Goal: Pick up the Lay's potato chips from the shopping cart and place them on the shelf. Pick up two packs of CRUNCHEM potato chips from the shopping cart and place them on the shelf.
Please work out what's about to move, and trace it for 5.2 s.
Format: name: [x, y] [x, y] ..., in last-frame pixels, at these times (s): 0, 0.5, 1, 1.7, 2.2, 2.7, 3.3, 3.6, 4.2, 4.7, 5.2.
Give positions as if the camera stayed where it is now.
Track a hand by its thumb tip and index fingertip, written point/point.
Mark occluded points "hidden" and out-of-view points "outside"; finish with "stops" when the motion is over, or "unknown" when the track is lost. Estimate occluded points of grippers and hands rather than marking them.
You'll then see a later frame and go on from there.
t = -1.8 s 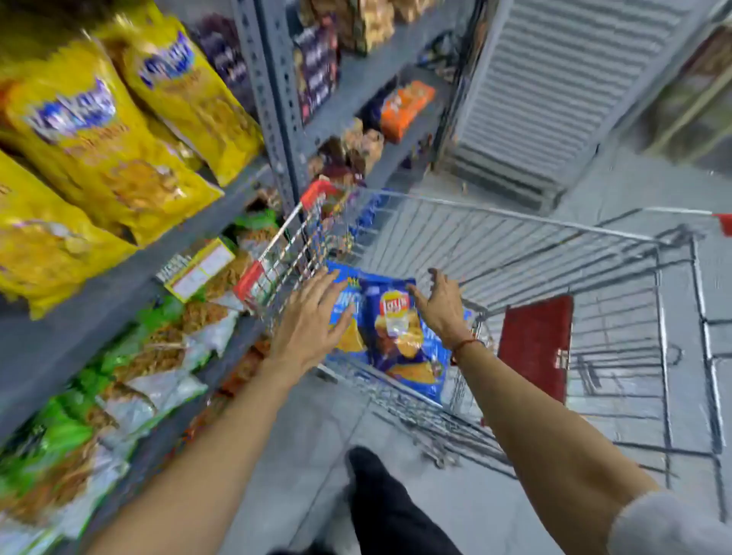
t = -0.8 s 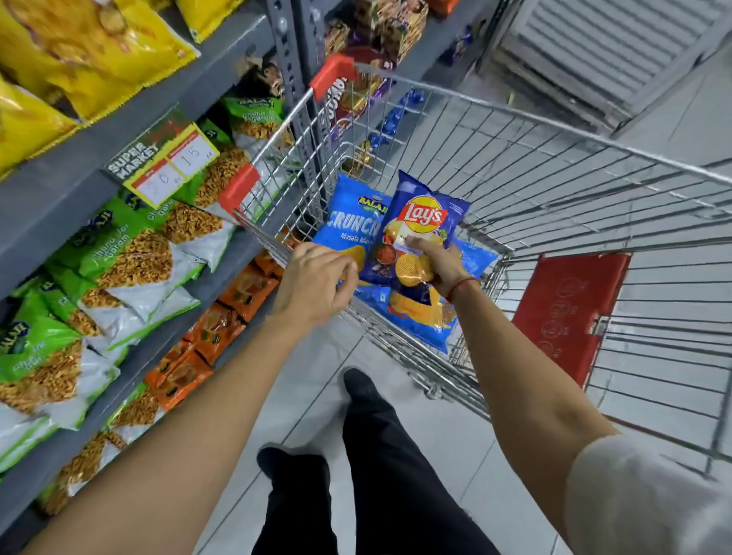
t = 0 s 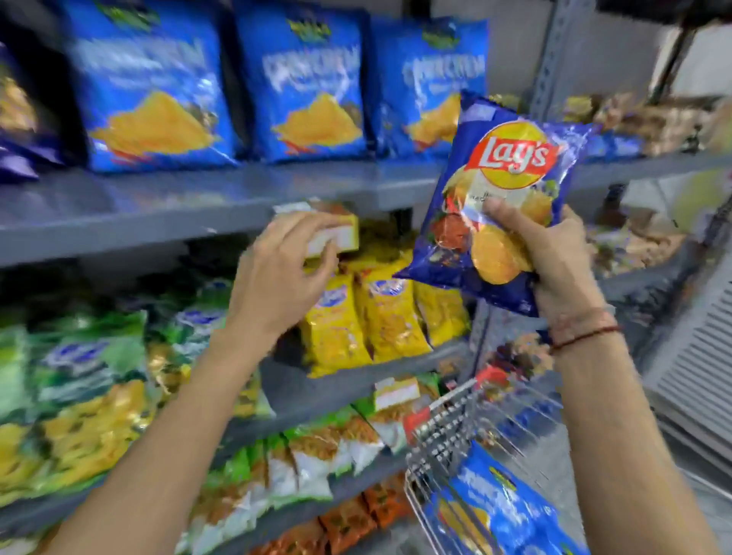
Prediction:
dark blue Lay's chips bag: [498, 206] [121, 54] outside outside stops
blue Crunchem chips bag: [549, 540] [549, 540] [549, 540] [549, 540] [549, 540] [549, 540] outside outside [627, 513] [586, 270] [398, 55]
left hand: [330, 241]/[331, 225] outside outside outside [287, 268]/[291, 263] [483, 444]/[477, 434] [527, 551]/[520, 541] outside/[521, 539] [602, 539]/[595, 505] [558, 307]/[521, 264] [380, 110]/[344, 72]
right hand: [484, 207]/[497, 191] [32, 52]/[77, 17] outside outside [351, 236]/[362, 228] [544, 519]/[558, 522] outside outside [630, 532]/[652, 545] [581, 286]/[597, 282] [406, 46]/[447, 54]

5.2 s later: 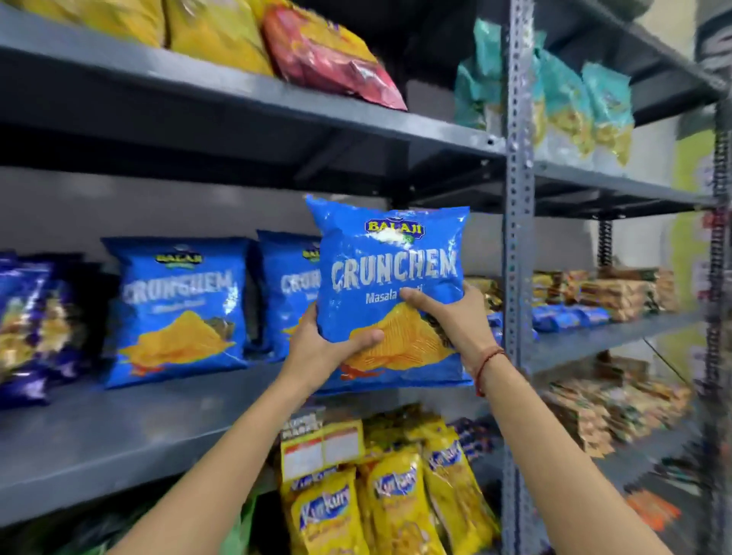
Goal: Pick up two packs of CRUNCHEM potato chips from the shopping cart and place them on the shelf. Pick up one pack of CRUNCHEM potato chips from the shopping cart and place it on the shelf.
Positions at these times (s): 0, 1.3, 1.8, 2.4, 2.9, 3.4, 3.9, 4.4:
blue Crunchem chips bag: [392, 295] [324, 302] stops
blue Crunchem chips bag: outside outside outside outside outside outside [477, 327] [226, 287]
left hand: [381, 334]/[348, 300] [437, 396]/[433, 378] outside outside outside outside [458, 371]/[438, 345] [207, 309]/[192, 295]
right hand: [398, 287]/[428, 277] [468, 382]/[472, 383] outside outside outside outside [502, 349]/[514, 328] [258, 284]/[271, 270]

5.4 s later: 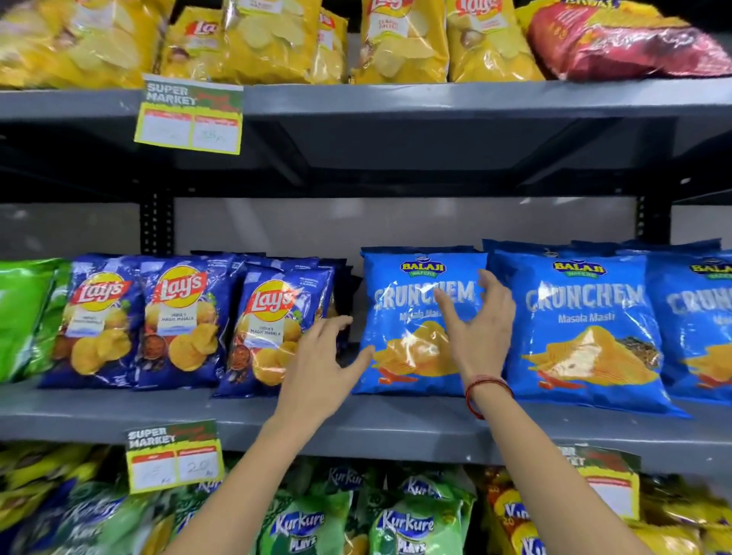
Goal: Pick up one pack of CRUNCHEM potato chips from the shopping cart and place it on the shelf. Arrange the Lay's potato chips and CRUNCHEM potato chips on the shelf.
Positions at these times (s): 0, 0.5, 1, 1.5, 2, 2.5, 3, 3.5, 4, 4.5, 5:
left hand: [373, 347]/[352, 317] [241, 402]/[220, 398] [232, 412]/[218, 414] [231, 413]/[218, 413] [232, 413]/[218, 413] [250, 388]/[238, 379] [415, 349]/[353, 311] [425, 363]/[374, 311] [497, 306]/[472, 271] [552, 306]/[504, 305] [567, 328]/[521, 300]
right hand: [437, 288]/[475, 272] [252, 364]/[313, 323] [258, 369]/[300, 327] [255, 352]/[318, 306] [232, 370]/[256, 304] [312, 319]/[331, 291] [447, 323]/[483, 307] [445, 329]/[464, 306] [545, 294]/[574, 274] [640, 290]/[643, 295] [643, 287]/[653, 290]

